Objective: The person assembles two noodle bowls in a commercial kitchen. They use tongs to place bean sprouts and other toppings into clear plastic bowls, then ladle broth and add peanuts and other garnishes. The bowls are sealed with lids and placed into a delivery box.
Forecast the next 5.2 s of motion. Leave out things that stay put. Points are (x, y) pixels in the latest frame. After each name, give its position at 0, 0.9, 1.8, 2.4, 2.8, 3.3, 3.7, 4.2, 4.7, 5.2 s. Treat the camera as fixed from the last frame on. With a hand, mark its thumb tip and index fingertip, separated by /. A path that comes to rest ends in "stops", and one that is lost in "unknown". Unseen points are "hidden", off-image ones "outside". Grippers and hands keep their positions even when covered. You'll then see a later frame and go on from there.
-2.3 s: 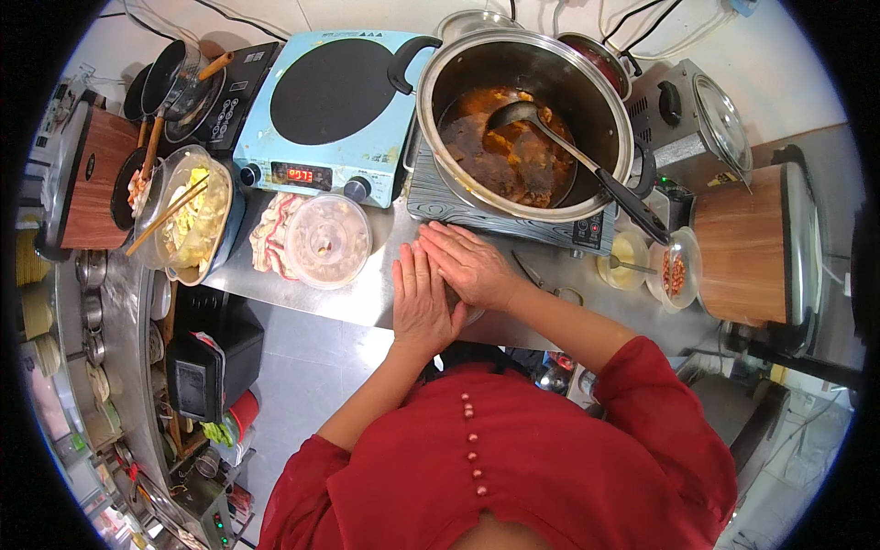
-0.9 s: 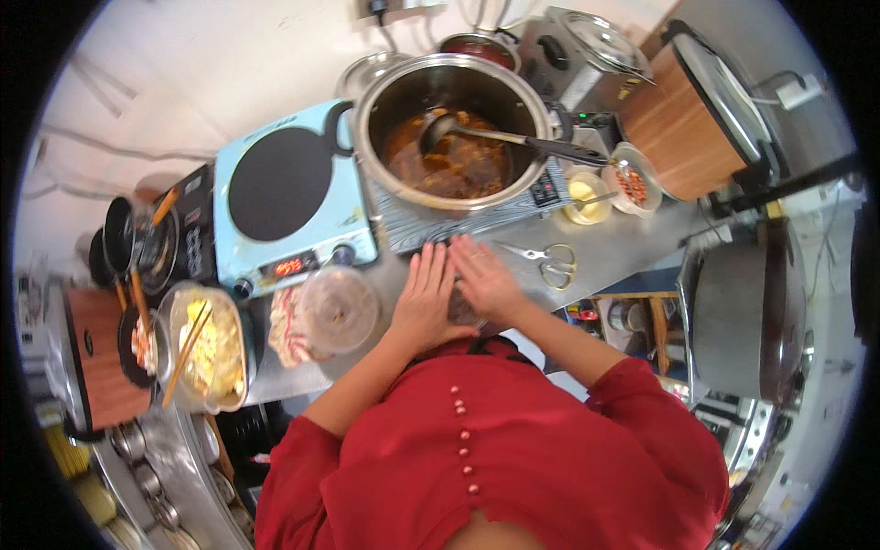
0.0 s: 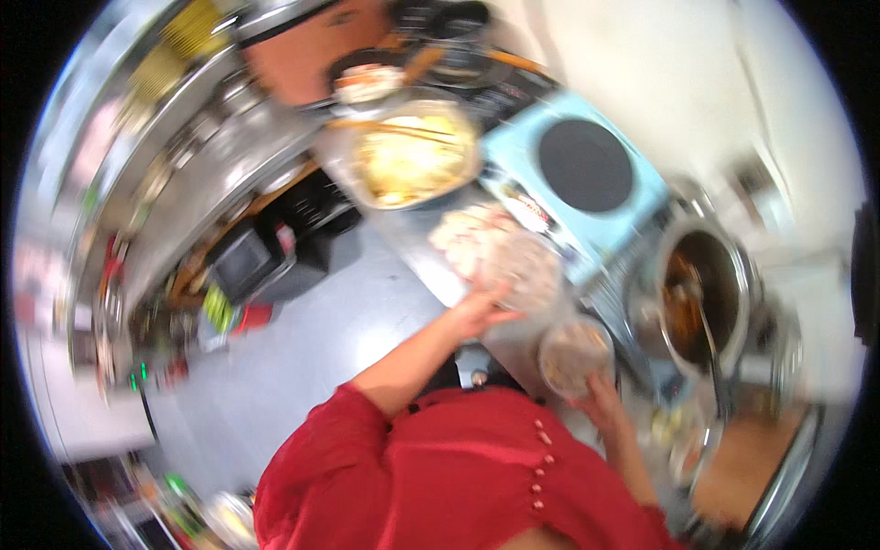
lidded clear plastic noodle bowl: (521, 272) (301, 464) hidden hidden (323, 532) (298, 521) hidden hidden hidden hidden
lidded clear plastic noodle bowl: (576, 357) (300, 470) hidden hidden (322, 542) (296, 528) (283, 509) (286, 499) hidden hidden
white foam lid with yellow tape: hidden (282, 514) (282, 514) (286, 516) (283, 517) (252, 479) (251, 458) (259, 470) (276, 493) (284, 509)
left hand: (506, 282)/(501, 268) (294, 482)/(289, 469) unknown
right hand: (590, 371)/(588, 359) (311, 455)/(310, 441) (275, 496)/(277, 489) (286, 501)/(291, 495) (278, 502)/(280, 500) (247, 458)/(248, 456) (249, 440)/(250, 437) (256, 452)/(257, 450) (267, 476)/(269, 474) (281, 492)/(278, 489)

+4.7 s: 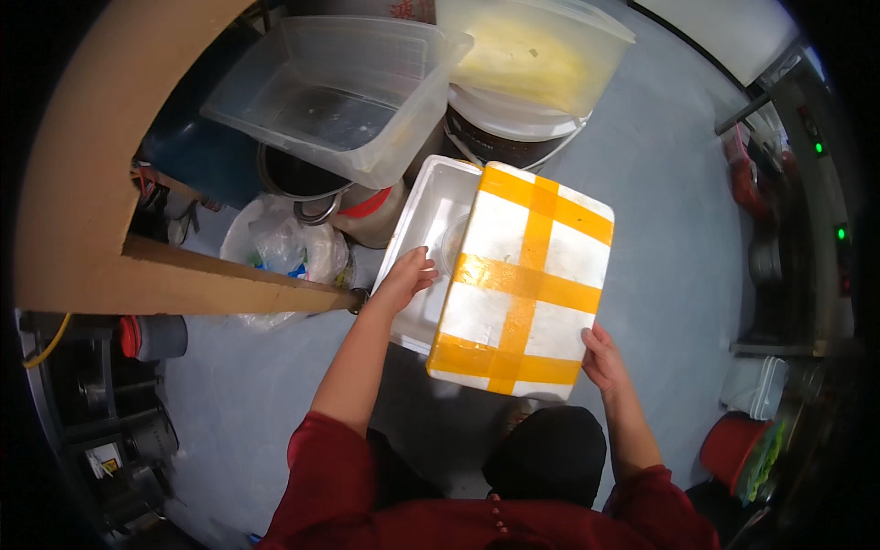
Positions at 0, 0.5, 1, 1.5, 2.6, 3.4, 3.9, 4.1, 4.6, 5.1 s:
white foam lid with yellow tape: (523, 280) (465, 259) (461, 258) (441, 272) (441, 272) (441, 272) (441, 272) (441, 272) hidden hidden
empty clear rectangular plastic bin: (341, 99) (341, 99) (341, 99) (336, 100) (365, 137) (331, 130) hidden hidden hidden hidden
small dark pot with steel handles: (305, 165) (305, 165) (305, 165) (305, 165) (442, 395) (359, 447) hidden hidden hidden hidden
left hand: (421, 250)/(425, 251) (406, 260)/(390, 245) (390, 259)/(376, 249) (336, 173)/(357, 187) (412, 433)/(402, 424) (359, 496)/(351, 486) unknown
right hand: (585, 328)/(575, 312) (516, 298)/(525, 289) (520, 290)/(539, 252) (425, 133)/(416, 105) (401, 219)/(406, 204) (349, 222)/(362, 205) outside unknown

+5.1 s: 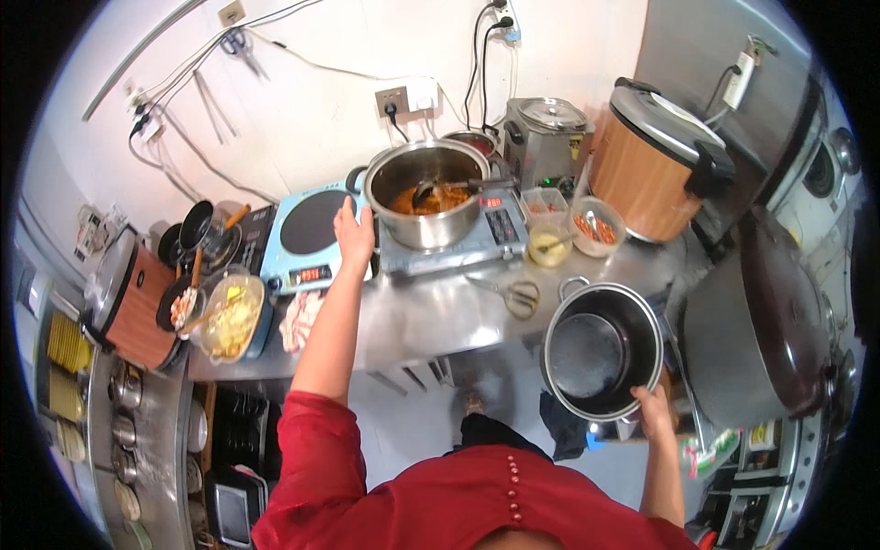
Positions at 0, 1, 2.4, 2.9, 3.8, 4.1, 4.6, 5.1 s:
small dark pot with steel handles: (602, 351) (579, 268) (421, 197) stops
large steel pot with black handles: (425, 192) (427, 190) (323, 136) (355, 121) (368, 119) (371, 122) (380, 129) (407, 126)
steel ladle with black handle: (461, 184) (461, 180) (356, 103) (390, 107) (418, 128) (440, 142) (454, 156) (460, 163)
left hand: (367, 205)/(345, 193) (385, 193)/(378, 208) (268, 199)/(271, 206) (312, 180)/(320, 195) (337, 170)/(338, 169) (340, 173)/(333, 167) (349, 193)/(320, 169) (364, 198)/(339, 150)
right hand: (636, 385)/(632, 382) (615, 315)/(613, 319) (462, 204)/(465, 210) (453, 96)/(440, 97) (461, 134)/(459, 131) (486, 154)/(488, 145) (496, 180)/(492, 157) (485, 188)/(480, 164)

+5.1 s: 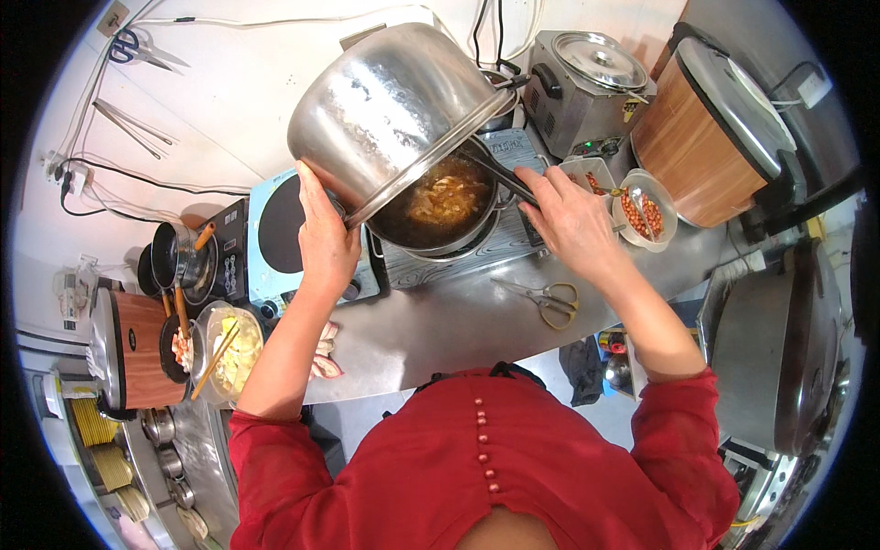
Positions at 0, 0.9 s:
large steel pot with black handles: (399, 121) (283, 158)
left hand: (350, 217)/(298, 164) (298, 233)/(276, 225)
right hand: (528, 206)/(522, 172) (564, 190)/(555, 169)

